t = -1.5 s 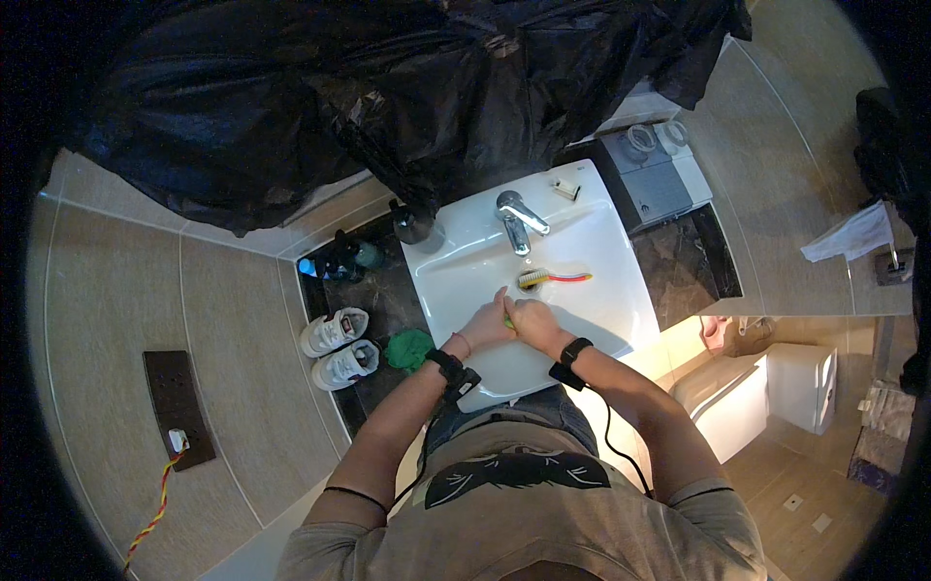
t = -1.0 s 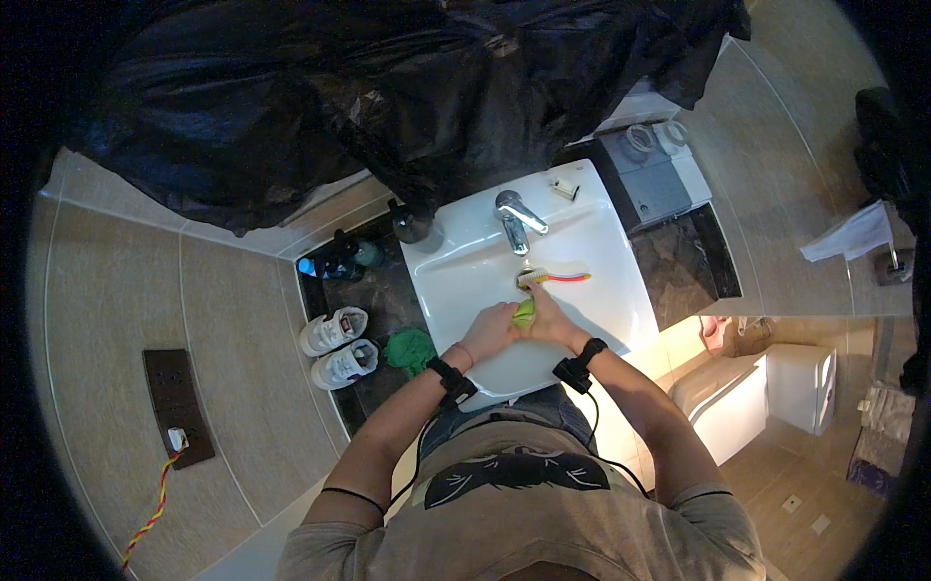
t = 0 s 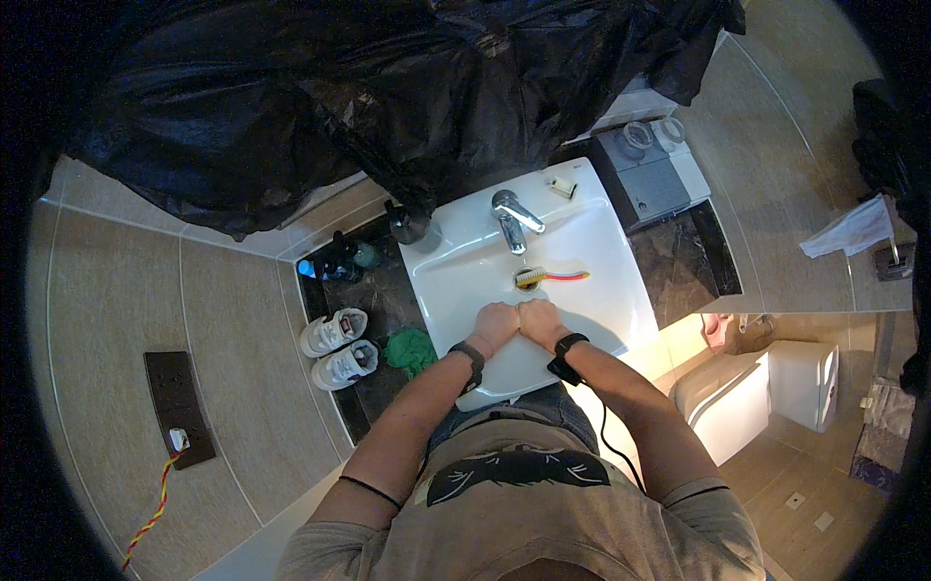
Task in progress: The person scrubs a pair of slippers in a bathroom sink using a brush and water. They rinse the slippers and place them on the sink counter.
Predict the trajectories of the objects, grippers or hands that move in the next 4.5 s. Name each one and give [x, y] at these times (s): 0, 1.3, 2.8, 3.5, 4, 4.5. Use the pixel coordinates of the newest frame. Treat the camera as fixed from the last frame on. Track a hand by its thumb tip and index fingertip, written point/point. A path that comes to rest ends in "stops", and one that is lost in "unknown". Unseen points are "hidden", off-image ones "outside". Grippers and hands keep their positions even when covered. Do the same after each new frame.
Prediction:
pale green insole: [518, 318] [523, 315] [523, 296] [545, 283] [530, 280] [517, 285]
pale green insole: [518, 318] [523, 315] [523, 299] [545, 286] [534, 277] [517, 285]
left hand: [517, 318]/[509, 323] [521, 319]/[513, 321] [502, 284]/[498, 268] [518, 260]/[523, 257] [503, 262]/[516, 261] [503, 270]/[520, 269]
right hand: [519, 316]/[523, 318] [522, 316]/[528, 314] [547, 236]/[545, 235] [546, 230]/[540, 238] [542, 263]/[544, 249] [526, 290]/[517, 276]

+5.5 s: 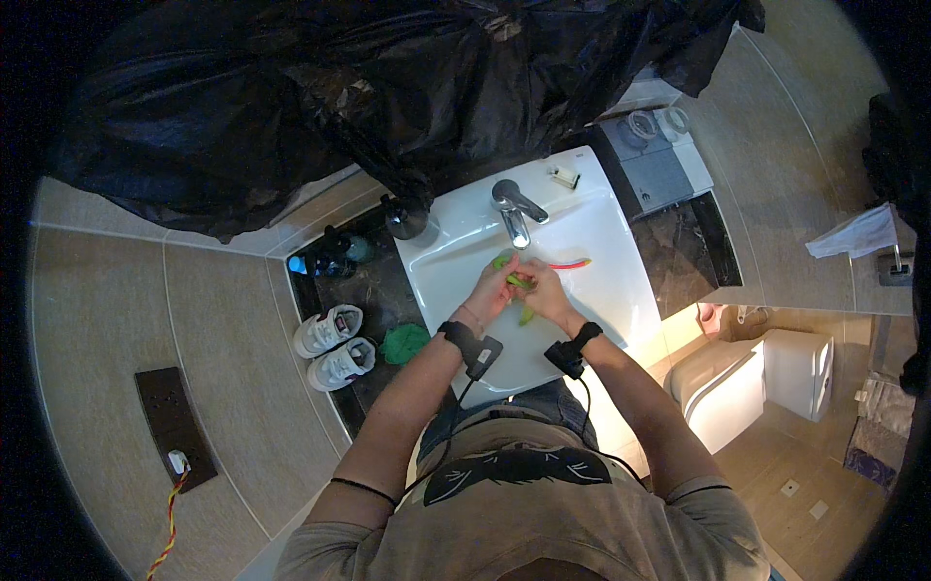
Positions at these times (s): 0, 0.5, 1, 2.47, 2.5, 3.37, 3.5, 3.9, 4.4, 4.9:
pale green insole: [516, 283] [516, 274] [519, 276] [529, 284] [528, 284] [509, 261] [512, 261] [520, 261] [509, 276] [518, 282]
pale green insole: [516, 283] [516, 274] [522, 273] [528, 287] [528, 287] [509, 263] [512, 262] [520, 262] [509, 277] [518, 283]
left hand: [510, 256]/[520, 257] [492, 249]/[501, 250] [512, 262]/[509, 254] [507, 248]/[528, 253] [506, 248]/[527, 252] [501, 249]/[508, 244] [504, 242]/[512, 238] [510, 248]/[520, 245] [494, 268]/[500, 262] [528, 289]/[523, 273]
right hand: [512, 290]/[509, 267] [525, 290]/[533, 260] [529, 268]/[531, 269] [537, 269]/[532, 267] [535, 269]/[531, 267] [519, 251]/[516, 251] [531, 239]/[526, 245] [541, 215]/[540, 232] [548, 259]/[525, 269] [541, 267]/[527, 262]

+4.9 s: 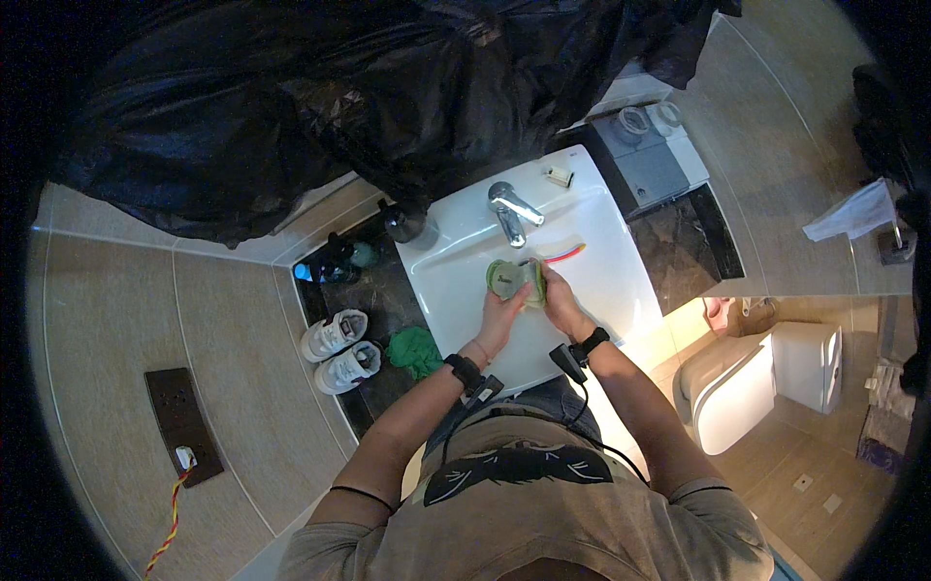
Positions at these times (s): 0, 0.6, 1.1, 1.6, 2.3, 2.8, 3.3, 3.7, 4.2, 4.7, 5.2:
left hand: [525, 288]/[520, 273] [514, 284]/[505, 267] [507, 277]/[504, 263] [502, 279]/[503, 273] [496, 278]/[494, 272] [512, 279]/[508, 269] [516, 289]/[500, 268] [513, 292]/[502, 271] [524, 301]/[516, 279] [514, 291]/[515, 287] [511, 287]/[510, 284]
right hand: [538, 266]/[524, 262] [529, 285]/[527, 264] [549, 251]/[526, 260] [542, 272]/[542, 271] [543, 272]/[536, 275] [544, 279]/[540, 283] [540, 286]/[543, 280] [532, 305]/[531, 277] [532, 304]/[540, 300] [532, 305]/[531, 298] [529, 307]/[529, 291]

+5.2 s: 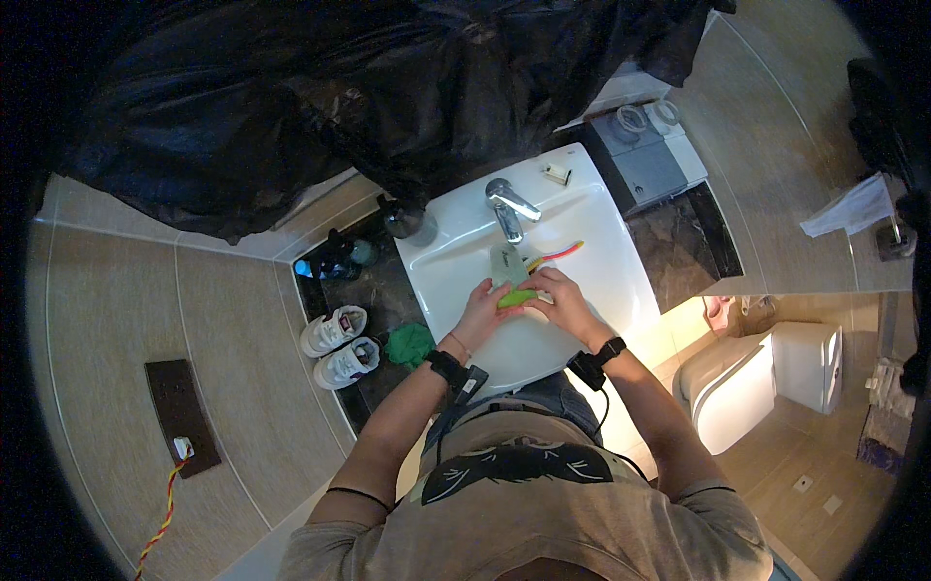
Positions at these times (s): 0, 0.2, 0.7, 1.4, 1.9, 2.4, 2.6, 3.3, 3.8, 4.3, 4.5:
pale green insole: [512, 282] [511, 282] [514, 282] [522, 285] [516, 287] [522, 292] [524, 293] [526, 287] [523, 295] [520, 302] [514, 291]
left hand: [509, 283]/[508, 281] [508, 286]/[506, 279] [512, 289]/[509, 283] [517, 283]/[519, 286] [506, 273]/[510, 274] [515, 277]/[521, 281] [510, 272]/[521, 276] [516, 267]/[526, 282] [516, 261]/[523, 273] [514, 272]/[510, 288] [502, 267]/[501, 280]
right hand: [526, 303]/[527, 287] [526, 304]/[525, 291] [529, 291]/[535, 284] [525, 292]/[530, 298] [522, 299]/[531, 282] [525, 289]/[535, 279] [519, 297]/[526, 274] [523, 273]/[532, 271] [528, 262]/[527, 270] [518, 279]/[517, 283] [509, 300]/[518, 273]

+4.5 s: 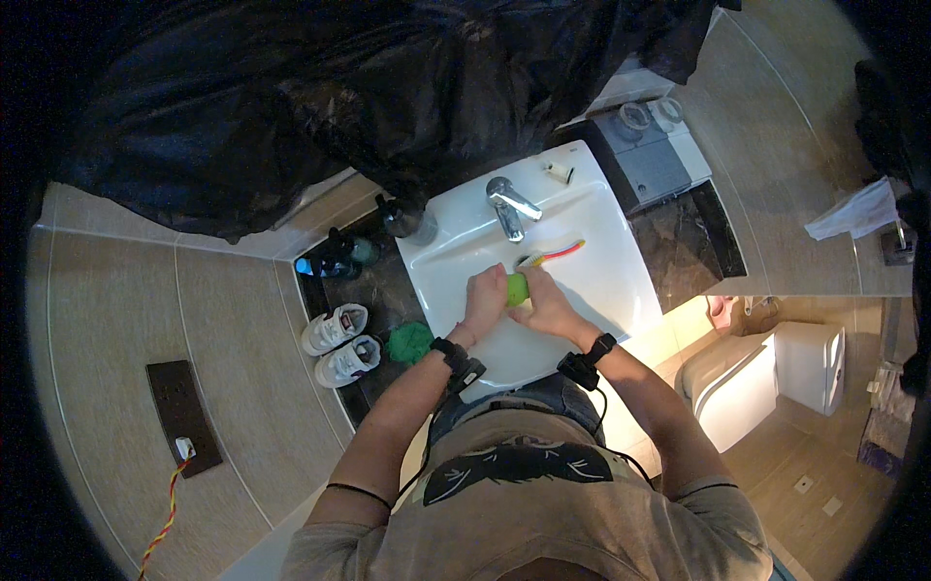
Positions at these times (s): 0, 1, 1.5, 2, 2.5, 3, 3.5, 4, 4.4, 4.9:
pale green insole: [516, 289] [522, 303] [521, 310] [516, 314] [514, 301] [520, 311] [519, 307] [515, 283] [509, 290] [479, 308]
pale green insole: [516, 289] [522, 303] [521, 310] [516, 314] [514, 301] [520, 311] [519, 307] [515, 283] [509, 290] [480, 310]
left hand: [504, 265]/[503, 278] [519, 307]/[515, 308] [522, 309]/[517, 305] [517, 310]/[517, 302] [527, 319]/[519, 317] [527, 318]/[517, 316] [520, 308]/[517, 292] [511, 284]/[505, 273] [497, 290]/[491, 280] [473, 319]/[475, 301]
right hand: [511, 299]/[520, 272] [528, 290]/[528, 283] [518, 315]/[524, 312] [509, 328]/[514, 326] [524, 299]/[515, 283] [522, 318]/[528, 309] [515, 320]/[526, 319] [506, 294]/[519, 290] [510, 313]/[515, 302] [496, 311]/[484, 287]

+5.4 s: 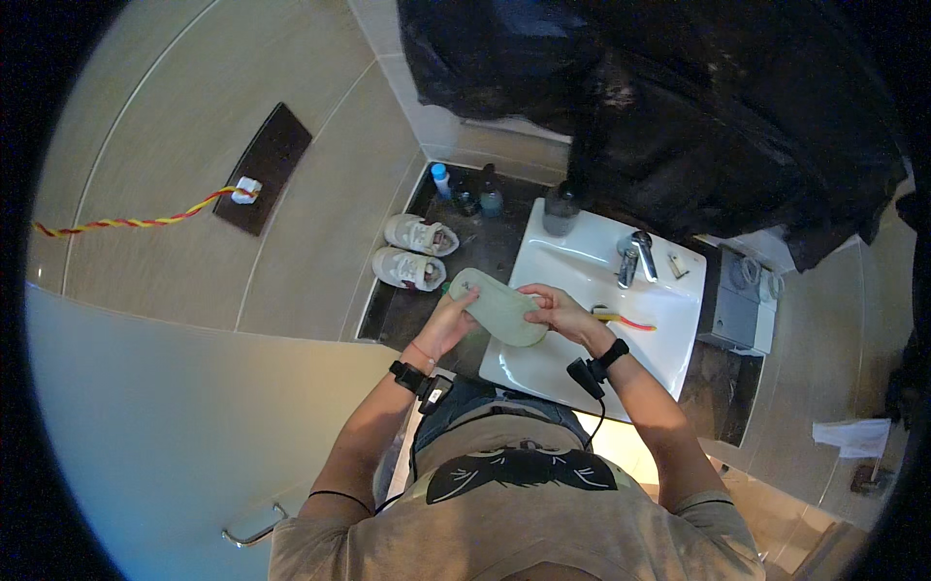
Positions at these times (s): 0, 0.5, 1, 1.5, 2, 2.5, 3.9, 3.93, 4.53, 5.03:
pale green insole: [498, 308] [475, 324] [435, 332] [439, 337] [452, 325] [409, 293] [413, 250] stops
pale green insole: [498, 309] [478, 313] [472, 257] [466, 244] [467, 247] [421, 241] stops
green cloth: [448, 289] [448, 289] [448, 289] [448, 289] [448, 289] [448, 289] [463, 336] [458, 343] [494, 286] [505, 282]
left hand: [476, 289]/[483, 283] [461, 320]/[464, 313] [422, 324]/[433, 324] [421, 332]/[430, 331] [431, 320]/[439, 315] [385, 286]/[385, 282] [424, 337]/[424, 333] [426, 340]/[426, 333] [495, 316]/[494, 290] [500, 313]/[509, 291]
right hand: [524, 314]/[515, 296] [486, 303]/[488, 309] [479, 247]/[483, 243] [463, 228]/[471, 232] [481, 242]/[479, 242] [432, 245]/[439, 240] [473, 336]/[473, 315] [469, 341]/[467, 322] [486, 306]/[489, 298] [536, 330]/[536, 328]

